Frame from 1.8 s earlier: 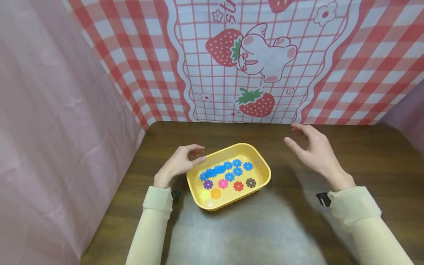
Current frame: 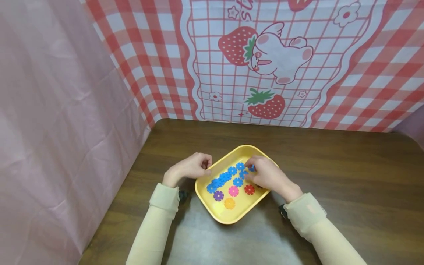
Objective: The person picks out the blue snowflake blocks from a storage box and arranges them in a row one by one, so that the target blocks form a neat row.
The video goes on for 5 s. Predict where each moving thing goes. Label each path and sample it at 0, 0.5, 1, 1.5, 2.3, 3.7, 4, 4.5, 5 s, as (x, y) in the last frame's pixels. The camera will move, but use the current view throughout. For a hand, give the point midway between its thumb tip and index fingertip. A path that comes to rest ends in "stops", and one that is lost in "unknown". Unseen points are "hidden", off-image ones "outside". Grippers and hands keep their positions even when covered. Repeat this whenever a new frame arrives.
blue snowflake block: (243, 174) (243, 176) (243, 177) (244, 173) (280, 172) (283, 197) stops
right hand: (248, 171) (247, 176) (247, 178) (247, 175) (283, 175) (287, 199) (286, 200) (286, 199) (288, 196)

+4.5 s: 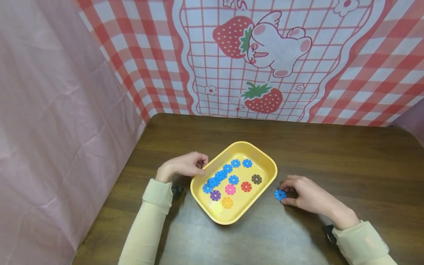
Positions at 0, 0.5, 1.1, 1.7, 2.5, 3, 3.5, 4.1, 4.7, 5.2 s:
blue snowflake block: (233, 180) (233, 180) (233, 180) (233, 180) (233, 180) (233, 180) (233, 180) (234, 180) (243, 173) (260, 168)
right hand: (282, 196) (285, 192) (292, 176) (270, 163) (241, 172) (236, 180) (235, 181) (237, 181) (245, 175) (262, 171)

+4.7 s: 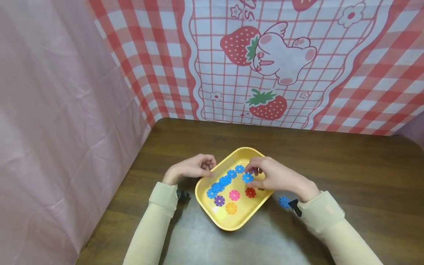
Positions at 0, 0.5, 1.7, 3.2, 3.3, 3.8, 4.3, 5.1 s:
blue snowflake block: (248, 177) (265, 173) (298, 186) (297, 202) stops
right hand: (250, 180) (267, 176) (300, 189) (298, 203) (298, 204) (297, 203) (297, 203) (301, 181)

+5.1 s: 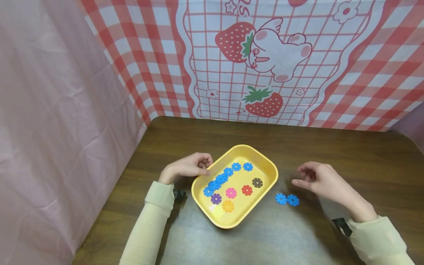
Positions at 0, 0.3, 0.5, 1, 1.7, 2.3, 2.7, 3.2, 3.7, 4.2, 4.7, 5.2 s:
blue snowflake block: (248, 167) (248, 167) (248, 167) (248, 167) (248, 167) (245, 166) (243, 166) (244, 166) (241, 163) (245, 162) (260, 164) (283, 170)
right hand: (298, 178) (287, 165) (275, 163) (255, 164) (251, 169) (247, 167) (247, 167) (248, 167) (245, 161) (249, 161) (263, 163) (285, 169)

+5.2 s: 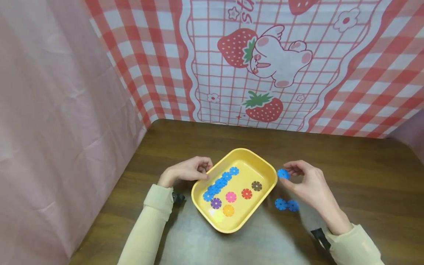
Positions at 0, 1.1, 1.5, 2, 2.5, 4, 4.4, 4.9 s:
blue snowflake block: (283, 174) (305, 198) (306, 205) stops
right hand: (285, 173) (306, 196) (307, 204) (306, 207) (306, 207) (280, 171) (263, 166) (247, 168)

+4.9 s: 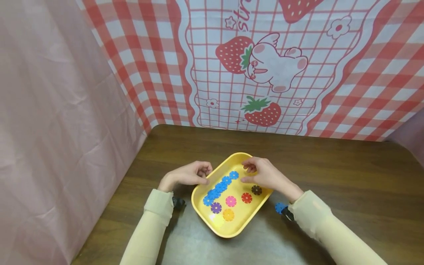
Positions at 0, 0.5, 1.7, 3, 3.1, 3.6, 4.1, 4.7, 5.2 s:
blue snowflake block: (234, 175) (234, 175) (234, 176) (245, 170) (248, 169) (269, 169) (292, 176) (314, 178) (319, 190)
right hand: (246, 172) (240, 174) (237, 175) (248, 171) (252, 171) (271, 170) (293, 178) (315, 182) (321, 194)

